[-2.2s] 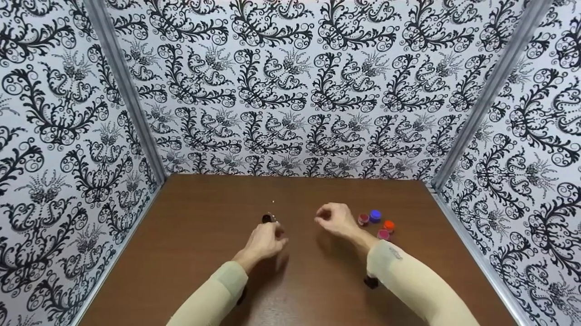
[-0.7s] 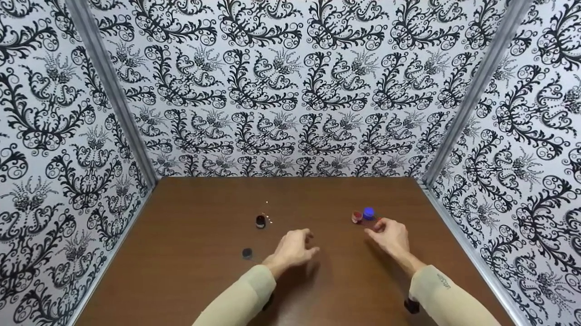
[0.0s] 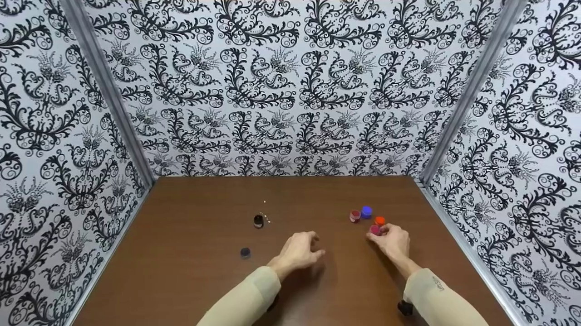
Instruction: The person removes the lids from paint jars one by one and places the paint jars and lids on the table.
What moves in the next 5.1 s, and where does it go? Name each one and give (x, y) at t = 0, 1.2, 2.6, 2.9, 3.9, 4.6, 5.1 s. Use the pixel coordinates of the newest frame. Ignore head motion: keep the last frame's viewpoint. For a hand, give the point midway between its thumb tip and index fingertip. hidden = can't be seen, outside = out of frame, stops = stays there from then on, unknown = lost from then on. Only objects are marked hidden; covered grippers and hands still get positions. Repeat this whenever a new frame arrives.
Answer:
small pink paint jar: (375, 233) (367, 231) (346, 233) (342, 234) (333, 235) (330, 230) (326, 226)
pink paint jar lid: (375, 229) (367, 228) (346, 230) (342, 231) (332, 232) (330, 226) (325, 221)
left hand: (323, 249) (330, 244) (340, 233) (340, 233) (338, 236) (335, 229) (331, 226)
right hand: (375, 236) (366, 234) (345, 237) (341, 238) (333, 239) (328, 236) (324, 231)

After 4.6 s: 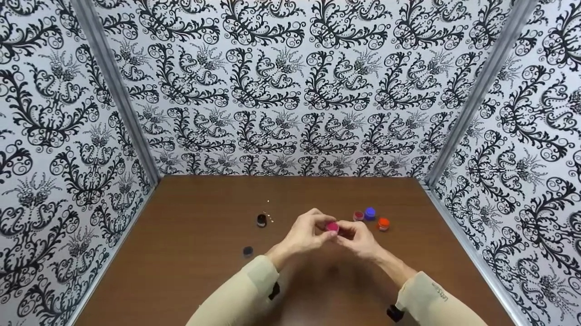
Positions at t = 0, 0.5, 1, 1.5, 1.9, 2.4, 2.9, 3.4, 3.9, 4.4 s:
small pink paint jar: (332, 231) (328, 226) (323, 224) (320, 220) (319, 219) (320, 219) (319, 220) (319, 217) (318, 219) (319, 222)
pink paint jar lid: (332, 226) (327, 222) (322, 220) (318, 216) (317, 215) (319, 214) (318, 216) (318, 213) (318, 216) (319, 219)
left hand: (337, 230) (333, 227) (327, 224) stops
right hand: (330, 237) (327, 231) (321, 229) (319, 224) (318, 223) (318, 226) (317, 227) (316, 222) (316, 226) (318, 229)

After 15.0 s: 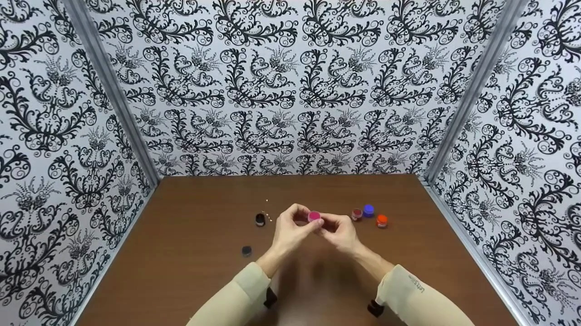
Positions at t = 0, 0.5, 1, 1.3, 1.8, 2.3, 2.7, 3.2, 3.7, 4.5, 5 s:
small pink paint jar: (316, 219) (316, 218) (317, 217) (315, 215) (313, 213) (305, 211) (300, 211) (290, 214) (285, 216) stops
pink paint jar lid: (314, 216) (313, 214) (308, 212) (302, 213) (293, 220) (285, 227) (279, 231) (275, 238) (273, 241) (272, 244) (272, 246)
left hand: (318, 221) (318, 219) (313, 215) (307, 216) (297, 224) (289, 230) (283, 236) (278, 242) (274, 246) (272, 248) (272, 251)
right hand: (314, 225) (314, 224) (316, 221) (316, 220) (313, 217) (306, 214) (300, 214) (291, 218) (286, 219) (284, 223) (285, 224)

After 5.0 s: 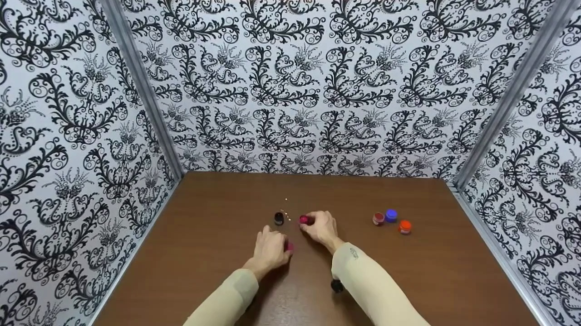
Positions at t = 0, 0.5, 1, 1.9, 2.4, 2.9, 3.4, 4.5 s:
left hand: (289, 251) (288, 252) (289, 247) (309, 239) (320, 242) (329, 245) (334, 247) (343, 253)
right hand: (303, 225) (304, 226) (309, 222) (335, 211) (351, 211) (368, 209) (390, 212) (406, 230)

